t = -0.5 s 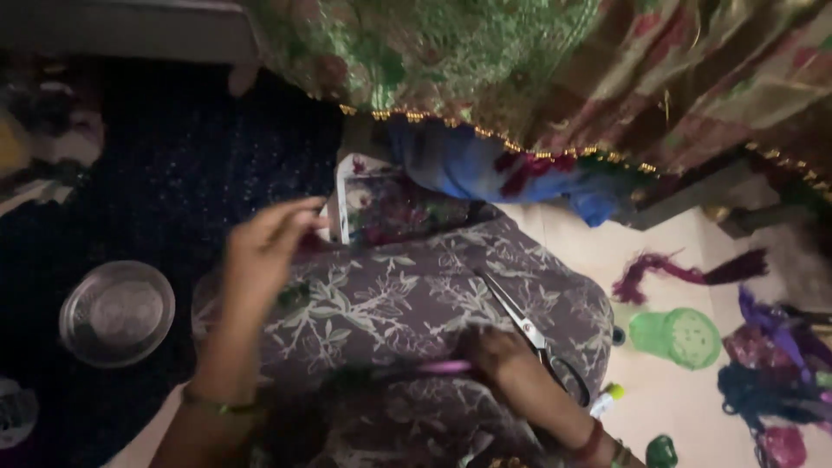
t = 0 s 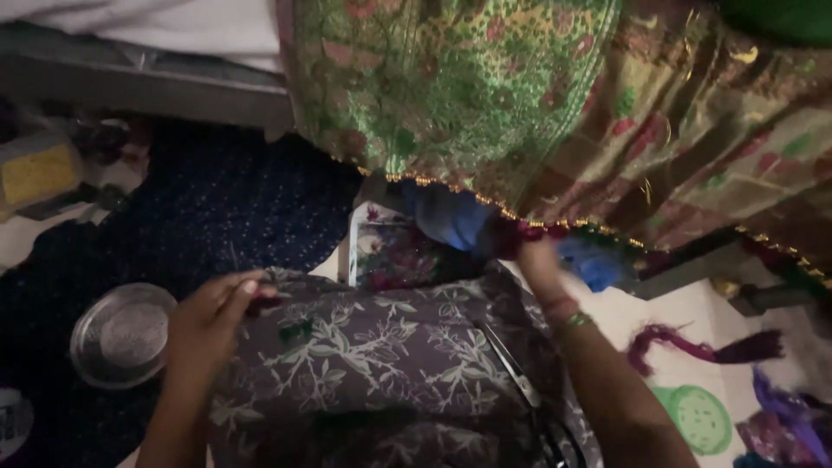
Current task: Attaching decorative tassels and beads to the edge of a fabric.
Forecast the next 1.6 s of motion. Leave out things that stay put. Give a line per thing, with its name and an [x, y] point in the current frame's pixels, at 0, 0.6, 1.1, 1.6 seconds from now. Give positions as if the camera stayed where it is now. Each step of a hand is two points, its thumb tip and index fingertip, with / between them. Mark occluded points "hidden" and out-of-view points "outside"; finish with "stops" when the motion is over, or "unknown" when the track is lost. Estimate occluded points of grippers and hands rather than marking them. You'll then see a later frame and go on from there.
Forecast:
pink comb: [455, 325] [475, 260] [514, 250] [443, 395]
left hand: [254, 282]/[262, 276] [291, 278]/[299, 269] [292, 273]/[299, 266] [437, 332]/[440, 332]
right hand: [521, 233]/[515, 234] [523, 275]/[512, 265] [560, 277]/[547, 257] [472, 359]/[465, 337]

